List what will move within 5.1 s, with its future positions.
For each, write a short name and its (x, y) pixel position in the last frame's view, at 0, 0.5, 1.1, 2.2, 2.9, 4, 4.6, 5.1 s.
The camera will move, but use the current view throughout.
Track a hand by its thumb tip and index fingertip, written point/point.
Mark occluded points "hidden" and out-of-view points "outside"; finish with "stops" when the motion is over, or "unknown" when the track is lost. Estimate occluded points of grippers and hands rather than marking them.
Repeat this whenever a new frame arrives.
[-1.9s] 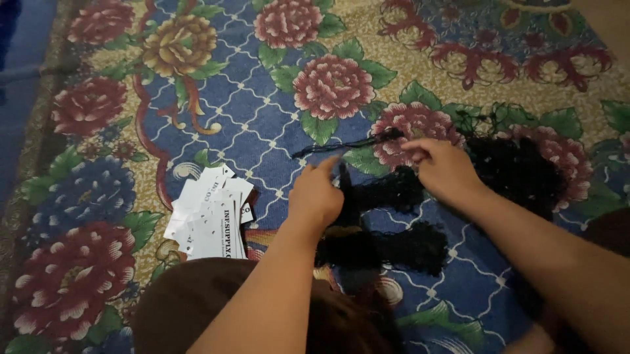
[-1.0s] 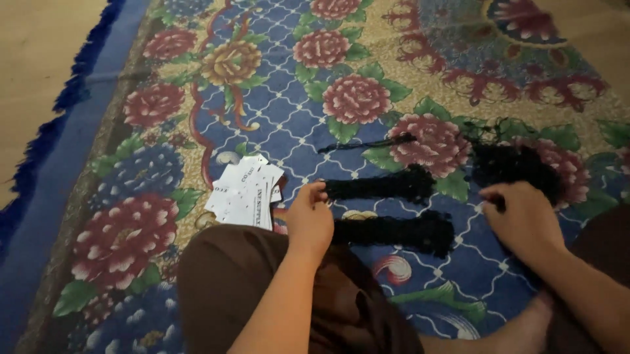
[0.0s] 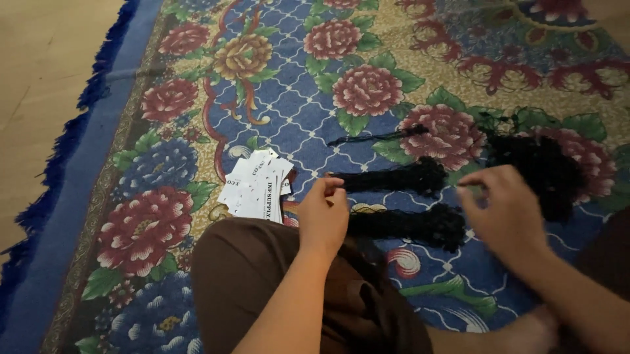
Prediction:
thin black tag string: (471, 191) (440, 209) (451, 218) (434, 233) (465, 202) (400, 123) (383, 113) (383, 113)
left hand: (339, 194)/(342, 186) (434, 213)/(443, 198) (439, 216)/(447, 230) (410, 248)/(411, 204) (394, 215)/(397, 224) (349, 134)/(348, 136) (337, 128)/(335, 133) (336, 130)/(333, 133)
right hand: (465, 195)/(467, 184) (440, 215)/(442, 205) (453, 222)/(452, 217) (447, 234)/(444, 230) (551, 180)/(541, 173) (455, 122)/(456, 126) (431, 113)/(434, 114) (432, 112)/(434, 111)

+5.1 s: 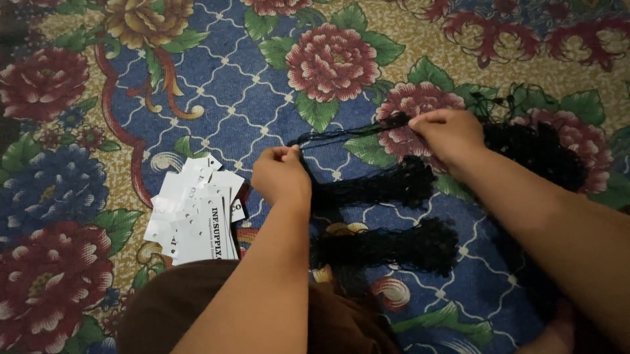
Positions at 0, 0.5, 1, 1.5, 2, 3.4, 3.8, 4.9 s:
thin black tag string: hidden hidden hidden hidden hidden hidden (496, 203) (507, 222)
left hand: (298, 153)/(295, 158) (298, 150)/(291, 158) (296, 172)/(295, 168) (285, 212)/(280, 197) (284, 239)/(284, 220) (294, 261)/(293, 237) (293, 260)/(293, 234) (328, 267)/(324, 243)
right hand: (412, 130)/(413, 126) (415, 130)/(413, 129) (448, 153)/(433, 144) (497, 211)/(489, 205) (498, 221)/(504, 213) (492, 213)/(498, 212) (506, 212)/(495, 198) (521, 220)/(508, 203)

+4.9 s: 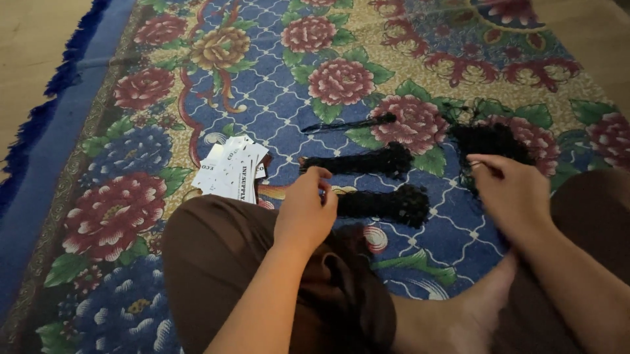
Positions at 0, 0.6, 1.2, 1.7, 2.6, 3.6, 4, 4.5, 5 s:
thin black tag string: (472, 175) (455, 190) (424, 191) (413, 193) (392, 223) (390, 211) (388, 206) (397, 180) (398, 148)
left hand: (329, 194)/(328, 179) (360, 199)/(362, 180) (441, 206)/(440, 181) (378, 195)/(386, 193) (397, 242)/(400, 214) (387, 214)/(387, 215) (382, 208)/(382, 209) (365, 189)/(369, 189) (349, 166)/(350, 166)
right hand: (480, 169)/(474, 162) (465, 193)/(458, 194) (429, 201)/(420, 185) (447, 198)/(443, 197) (395, 231)/(396, 225) (399, 218)/(400, 213) (395, 206)/(396, 205) (436, 183)/(430, 179) (454, 141)/(449, 141)

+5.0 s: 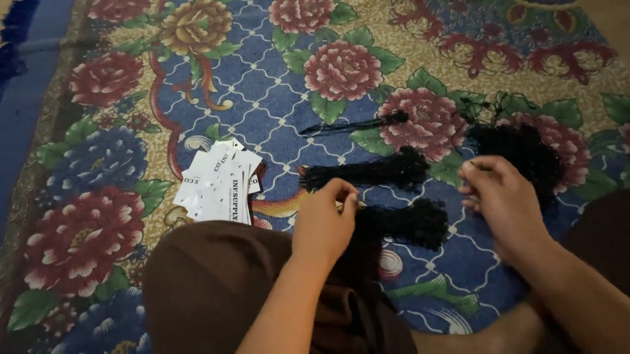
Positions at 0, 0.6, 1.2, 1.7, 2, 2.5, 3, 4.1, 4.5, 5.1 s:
thin black tag string: (409, 184) (360, 125) (357, 114) (355, 114) (356, 117) (355, 118) hidden hidden hidden hidden
left hand: (351, 200)/(352, 198) (304, 140)/(305, 143) (302, 128)/(297, 129) (301, 130)/(292, 133) (299, 129)/(296, 136) (299, 158)/(299, 146) (303, 177)/(305, 166) (308, 185)/(310, 174) (311, 186)/(312, 178) (318, 194)/(320, 187)
right hand: (471, 170)/(464, 167) (411, 123)/(415, 123) (409, 108)/(414, 112) (406, 105)/(415, 112) (409, 118)/(411, 115) (473, 158)/(468, 154) (507, 183)/(518, 175) (528, 176)/(535, 180) (534, 176)/(529, 173) (530, 180)/(529, 170)

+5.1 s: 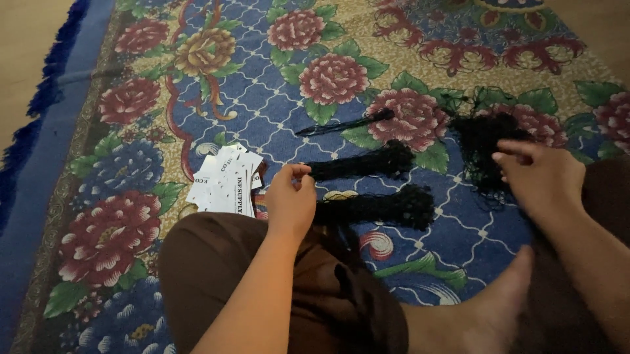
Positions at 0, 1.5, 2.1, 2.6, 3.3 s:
thin black tag string: (494, 167) (421, 169) (409, 191) (395, 190) (401, 194)
left hand: (307, 180)/(309, 174) (352, 180)/(361, 185) (354, 199)/(365, 205) (348, 202)/(334, 176) (374, 202)/(384, 215)
right hand: (504, 161)/(504, 152) (486, 160)/(489, 157) (464, 179)/(457, 179) (423, 188)/(427, 180) (423, 191)/(424, 183)

